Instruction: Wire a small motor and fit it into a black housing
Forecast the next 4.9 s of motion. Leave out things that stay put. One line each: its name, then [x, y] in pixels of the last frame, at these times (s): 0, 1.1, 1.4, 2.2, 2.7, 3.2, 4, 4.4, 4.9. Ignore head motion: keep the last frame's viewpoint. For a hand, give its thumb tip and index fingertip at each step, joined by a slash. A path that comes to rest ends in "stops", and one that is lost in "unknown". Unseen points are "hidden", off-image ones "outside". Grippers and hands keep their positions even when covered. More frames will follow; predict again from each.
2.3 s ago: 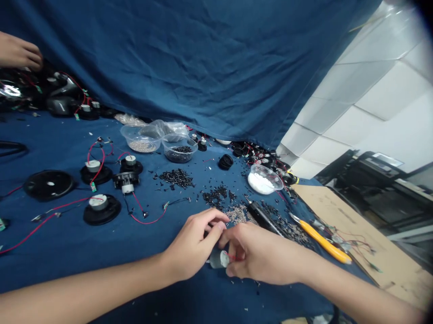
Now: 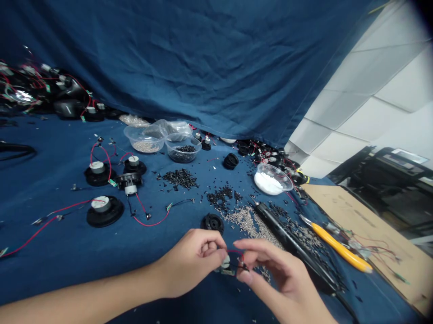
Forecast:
right hand: [242, 268]/[236, 248] [254, 247]/[246, 272] [231, 240]/[226, 245] [237, 270]/[239, 290] [235, 249]/[235, 264] [231, 264]/[225, 265] [238, 245]/[237, 248] [239, 244]/[239, 247] [245, 250]/[241, 252]

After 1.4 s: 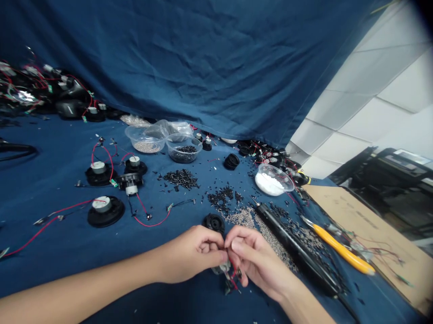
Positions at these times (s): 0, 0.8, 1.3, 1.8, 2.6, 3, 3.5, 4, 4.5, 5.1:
right hand: [233, 241]/[228, 246] [239, 272]/[241, 292] [238, 250]/[237, 265] [233, 266]/[227, 266] [240, 247]/[239, 250] [241, 245]/[241, 249] [247, 251]/[243, 254] [246, 249]/[242, 253] [245, 252]/[238, 246] [247, 251]/[248, 253]

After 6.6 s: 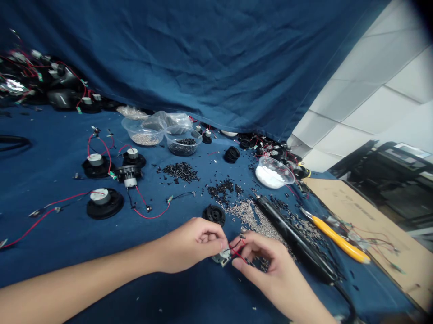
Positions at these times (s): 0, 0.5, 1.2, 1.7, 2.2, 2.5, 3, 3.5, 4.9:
right hand: [236, 256]/[233, 250] [244, 242]/[238, 259] [231, 259]/[235, 254] [229, 263]/[233, 258] [236, 270]/[243, 266] [247, 291]/[245, 267] unknown

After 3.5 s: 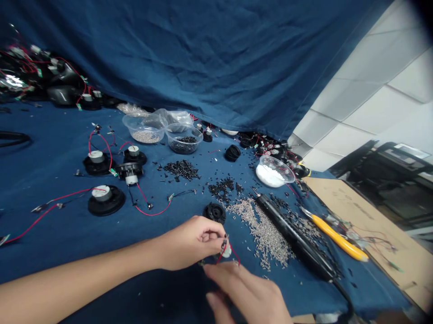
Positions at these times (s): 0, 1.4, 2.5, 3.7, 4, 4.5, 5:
small silver motor with red and black wires: [225, 250] [221, 254] [220, 258] [222, 254] [220, 249] [221, 251] [226, 254]
left hand: [229, 245]/[229, 254] [229, 250]/[226, 254] [230, 261]/[224, 267] [228, 255]/[230, 261] [233, 253]/[225, 273] [228, 255]/[227, 274] [229, 252]/[227, 260]
right hand: [216, 290]/[202, 274] [223, 230]/[225, 240] [219, 235]/[218, 237] [214, 208]/[201, 235] [214, 208]/[206, 233] [216, 211]/[212, 235] [218, 209]/[211, 234]

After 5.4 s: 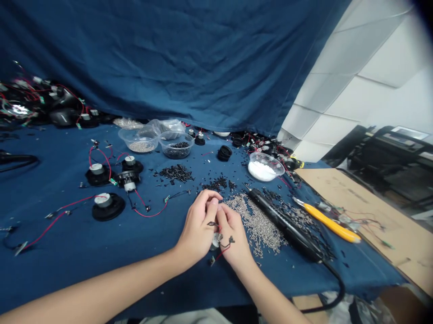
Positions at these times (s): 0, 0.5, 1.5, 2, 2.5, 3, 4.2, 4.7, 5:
left hand: [216, 199]/[221, 202] [222, 201]/[228, 204] [222, 203]/[229, 206] [222, 204]/[229, 209] [220, 202]/[227, 207] [220, 207]/[227, 211] [220, 203]/[226, 209] [221, 204]/[227, 210] [223, 207]/[229, 212]
right hand: [214, 204]/[213, 222] [216, 204]/[206, 214] [214, 205]/[208, 218] [219, 218]/[214, 234] [219, 216]/[207, 224] [218, 217]/[205, 220] [218, 216]/[206, 213] [217, 216]/[204, 219] [220, 218]/[209, 228]

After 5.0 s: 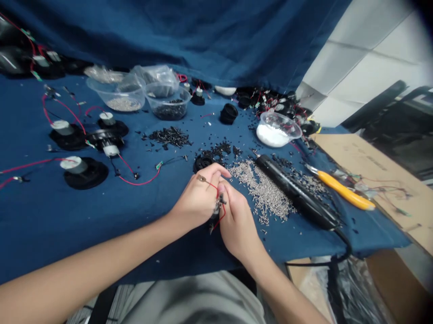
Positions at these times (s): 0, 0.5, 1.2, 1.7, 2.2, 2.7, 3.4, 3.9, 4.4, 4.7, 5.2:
small silver motor with red and black wires: [216, 208] [217, 201] [215, 205] [215, 205] [196, 171] [193, 166] [194, 173] [194, 171] [207, 184] [210, 180] [212, 172]
left hand: [224, 174]/[231, 180] [223, 168]/[228, 173] [219, 195]/[223, 194] [221, 193]/[221, 185] [214, 177]/[212, 170] [208, 162]/[206, 174] [204, 170]/[210, 186] [203, 162]/[213, 186] [211, 167]/[227, 208] [210, 170]/[228, 208] [218, 183]/[226, 202]
right hand: [220, 187]/[208, 198] [227, 184]/[213, 193] [210, 219]/[214, 200] [211, 217]/[214, 198] [236, 210]/[237, 205] [245, 239]/[239, 246] [234, 167]/[228, 169] [211, 161]/[206, 159] [211, 174]/[211, 183] [211, 170]/[211, 181] [214, 163]/[219, 176]

